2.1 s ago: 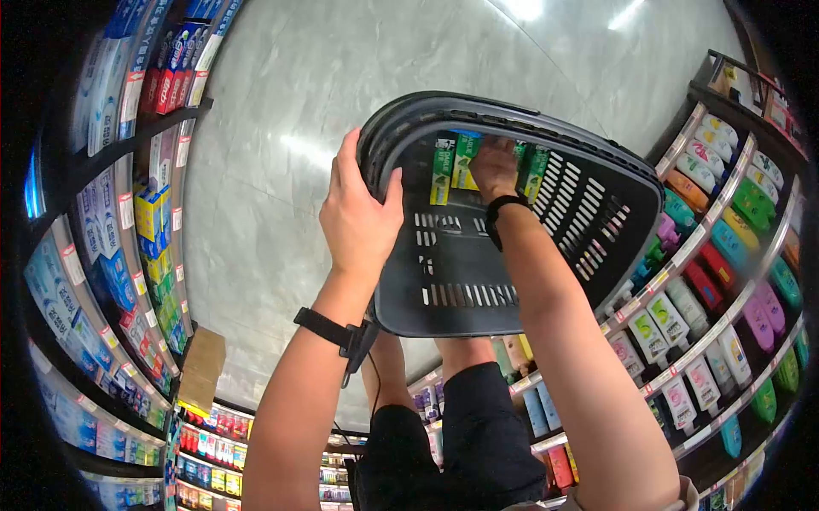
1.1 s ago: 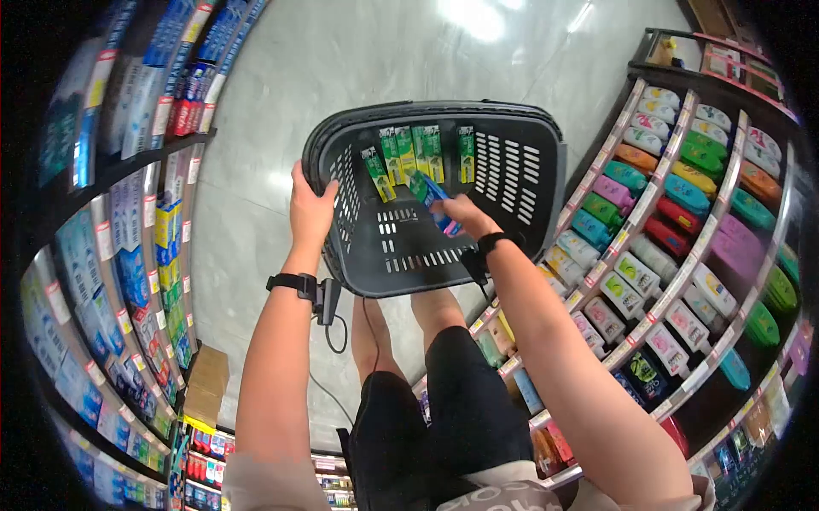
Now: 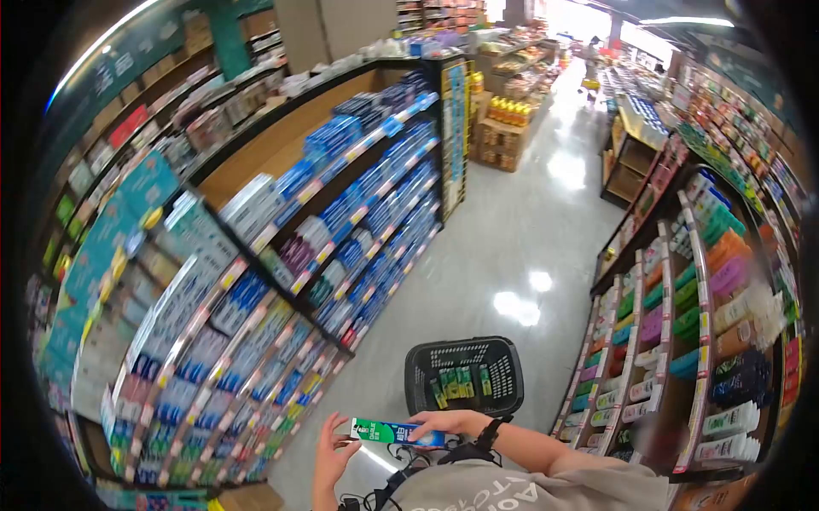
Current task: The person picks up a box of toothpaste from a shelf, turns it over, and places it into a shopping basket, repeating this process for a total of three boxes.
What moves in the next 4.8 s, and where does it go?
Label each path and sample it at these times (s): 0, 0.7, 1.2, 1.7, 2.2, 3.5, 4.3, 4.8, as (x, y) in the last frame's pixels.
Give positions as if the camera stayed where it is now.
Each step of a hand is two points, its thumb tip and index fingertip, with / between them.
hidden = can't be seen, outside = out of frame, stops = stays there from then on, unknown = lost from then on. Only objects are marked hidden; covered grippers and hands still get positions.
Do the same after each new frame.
blue and green Darlie toothpaste box: (398, 434) outside outside outside (165, 481) (155, 478) stops
left hand: (356, 442)/(338, 416) outside outside outside (161, 501)/(150, 489) (142, 490)/(154, 495) (145, 491)/(146, 484) (141, 493)/(136, 480)
right hand: (412, 439)/(400, 436) outside outside outside/(176, 499) (167, 477)/(157, 461) (149, 476)/(150, 468) (149, 481)/(142, 458) (149, 479)/(138, 462)

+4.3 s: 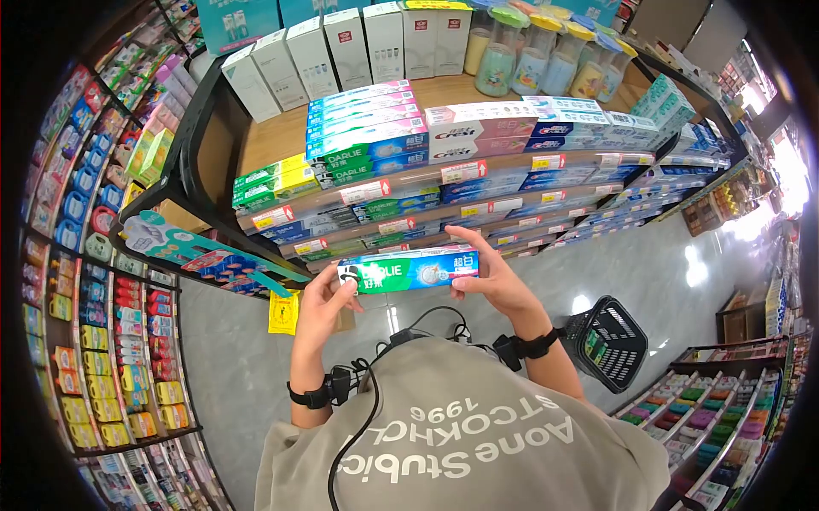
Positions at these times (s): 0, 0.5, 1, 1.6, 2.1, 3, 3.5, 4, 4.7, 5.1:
blue and green Darlie toothpaste box: (408, 270) (404, 262) (394, 265) (398, 283) (383, 282) (390, 278) (392, 274) (385, 266) (372, 193) (363, 172)
left hand: (354, 283)/(356, 267) (348, 285)/(342, 253) (351, 293)/(332, 253) (365, 323)/(346, 281) (337, 306)/(322, 273) (335, 306)/(331, 274) (330, 296)/(335, 279) (332, 301)/(327, 270) (319, 229)/(300, 196) (311, 203)/(295, 176)
right hand: (453, 284)/(448, 232) (445, 278)/(440, 236) (446, 271)/(443, 236) (443, 276)/(442, 254) (427, 287)/(426, 243) (457, 245)/(431, 259) (463, 249)/(437, 271) (456, 253)/(435, 243) (435, 204)/(438, 165) (426, 175)/(414, 145)

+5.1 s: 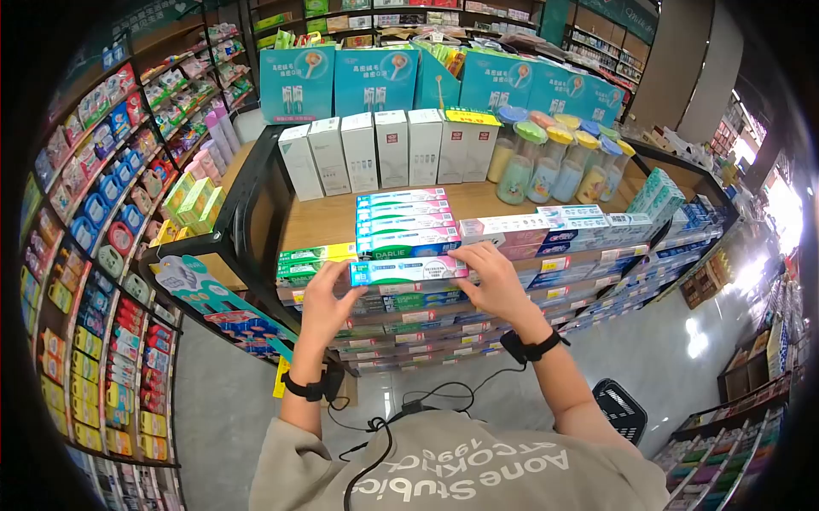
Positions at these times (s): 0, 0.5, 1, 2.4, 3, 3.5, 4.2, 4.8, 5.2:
blue and green Darlie toothpaste box: (408, 271) (402, 260) (402, 251) (410, 234) stops
left hand: (362, 291)/(351, 266) (357, 278)/(345, 260) (358, 268)/(349, 248) (387, 198)/(385, 180) (399, 186)/(397, 185) (390, 196)/(393, 192) (406, 188)/(406, 188) (437, 185)/(441, 167) (491, 249)/(516, 204)
right hand: (462, 280)/(456, 255) (449, 261)/(443, 238) (446, 255)/(443, 233) (452, 257)/(433, 205) (462, 232)/(447, 218) (452, 229)/(440, 219) (460, 230)/(449, 218) (515, 216)/(512, 201) (581, 241)/(583, 229)

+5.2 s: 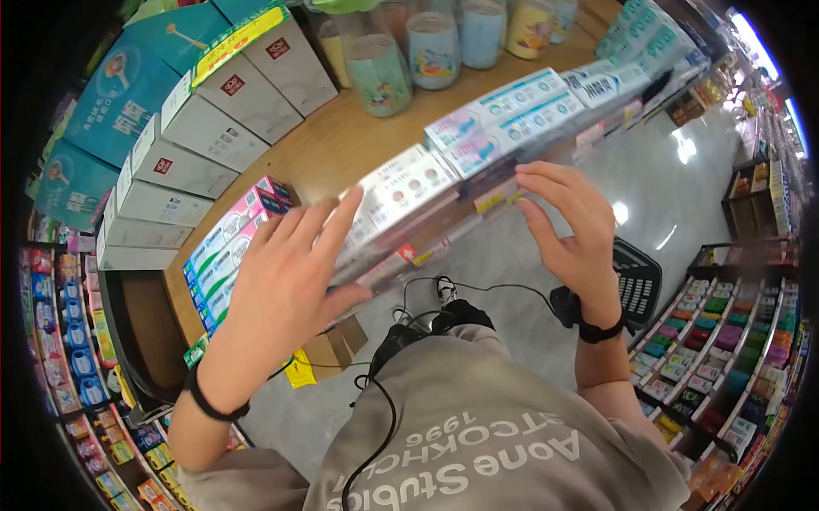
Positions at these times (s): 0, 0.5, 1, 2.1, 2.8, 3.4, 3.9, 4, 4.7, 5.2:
black shopping basket: (630, 281) (630, 281) (630, 281) (630, 281) (623, 285) (608, 287) (565, 279) (553, 274) (497, 306) (412, 338)
left hand: (350, 296)/(354, 190) (378, 261)/(396, 181) (417, 277)/(450, 221) (545, 406)/(543, 394) (488, 447)/(475, 442) (452, 426)/(445, 419) (385, 434)/(382, 427) (384, 439)/(381, 432) (391, 446)/(388, 439) (361, 450)/(357, 443)
right hand: (533, 202)/(533, 182) (628, 381)/(634, 375) (621, 377)/(623, 372) (606, 330)/(603, 330) (588, 290)/(591, 283) (593, 286)/(594, 286) (572, 301)/(577, 303) (570, 296)/(576, 297) (496, 349)/(505, 347) (444, 381)/(447, 382)

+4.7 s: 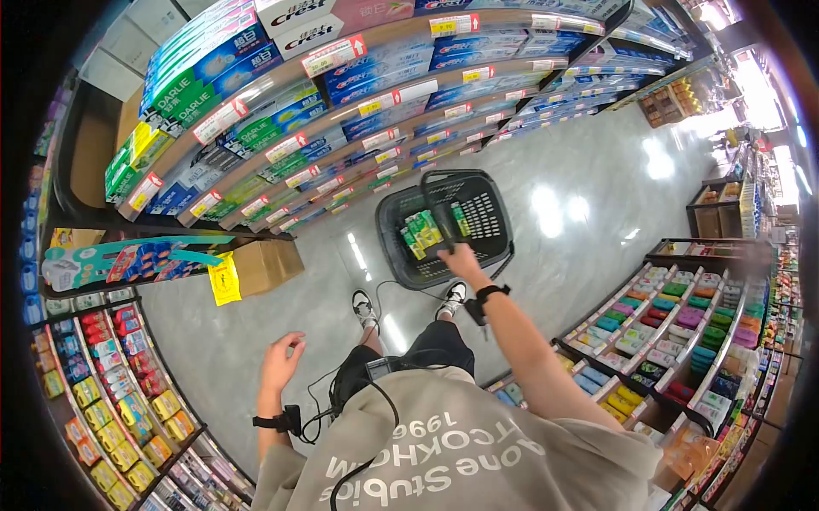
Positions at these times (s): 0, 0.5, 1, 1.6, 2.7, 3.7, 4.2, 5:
black shopping basket: (444, 229) (349, 259) (349, 259) (349, 259) (351, 271) (363, 265) stops
green and yellow Darlie toothpaste box: (461, 220) (461, 220) (461, 220) (461, 220) (387, 235) (371, 262) (224, 313) (205, 334)
left hand: (302, 346)/(300, 337) (267, 351)/(264, 343) (280, 346)/(279, 340) (302, 319)/(289, 313) (311, 300)/(303, 301) (302, 301)/(286, 299) (199, 321)/(207, 306) (171, 351)/(159, 335)
right hand: (440, 252)/(450, 255) (376, 288)/(381, 293) (432, 294)/(432, 296) (356, 282)/(359, 284) (379, 260)/(383, 254) (358, 272)/(365, 269) (262, 351)/(255, 334) (230, 358)/(216, 309)

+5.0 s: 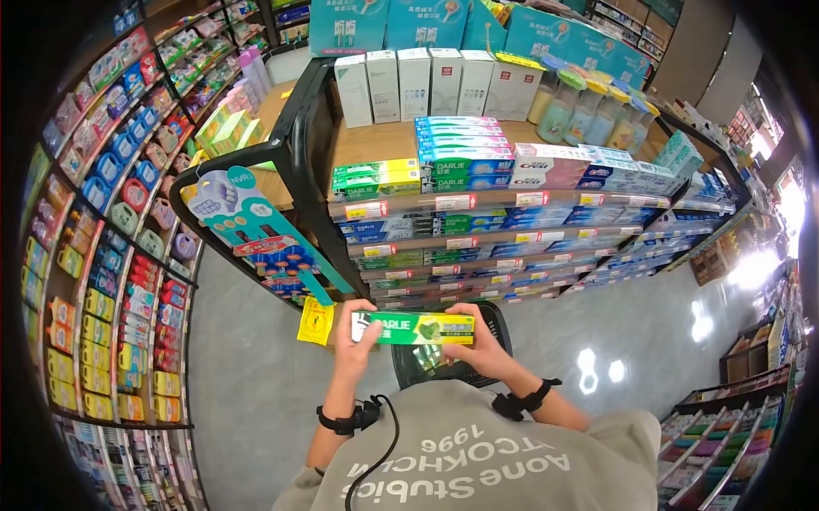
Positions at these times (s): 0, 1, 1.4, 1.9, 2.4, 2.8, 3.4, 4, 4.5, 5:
green and yellow Darlie toothpaste box: (413, 328) (455, 323) (451, 323) (455, 324) (460, 325) (455, 327) (462, 329) (460, 333) (460, 329) (458, 320)
left hand: (381, 326)/(372, 309) (431, 323)/(419, 300) (431, 319)/(417, 298) (436, 328)/(421, 305) (445, 325)/(429, 302) (438, 329)/(421, 300) (451, 345)/(385, 282) (445, 346)/(389, 284) (447, 345)/(415, 277) (448, 336)/(453, 300)
right hand: (445, 347)/(448, 313) (484, 335)/(488, 298) (483, 337)/(487, 299) (488, 335)/(493, 296) (495, 338)/(499, 298) (494, 344)/(495, 301) (505, 349)/(526, 274) (500, 354)/(520, 275) (505, 337)/(503, 310) (506, 329)/(502, 284)

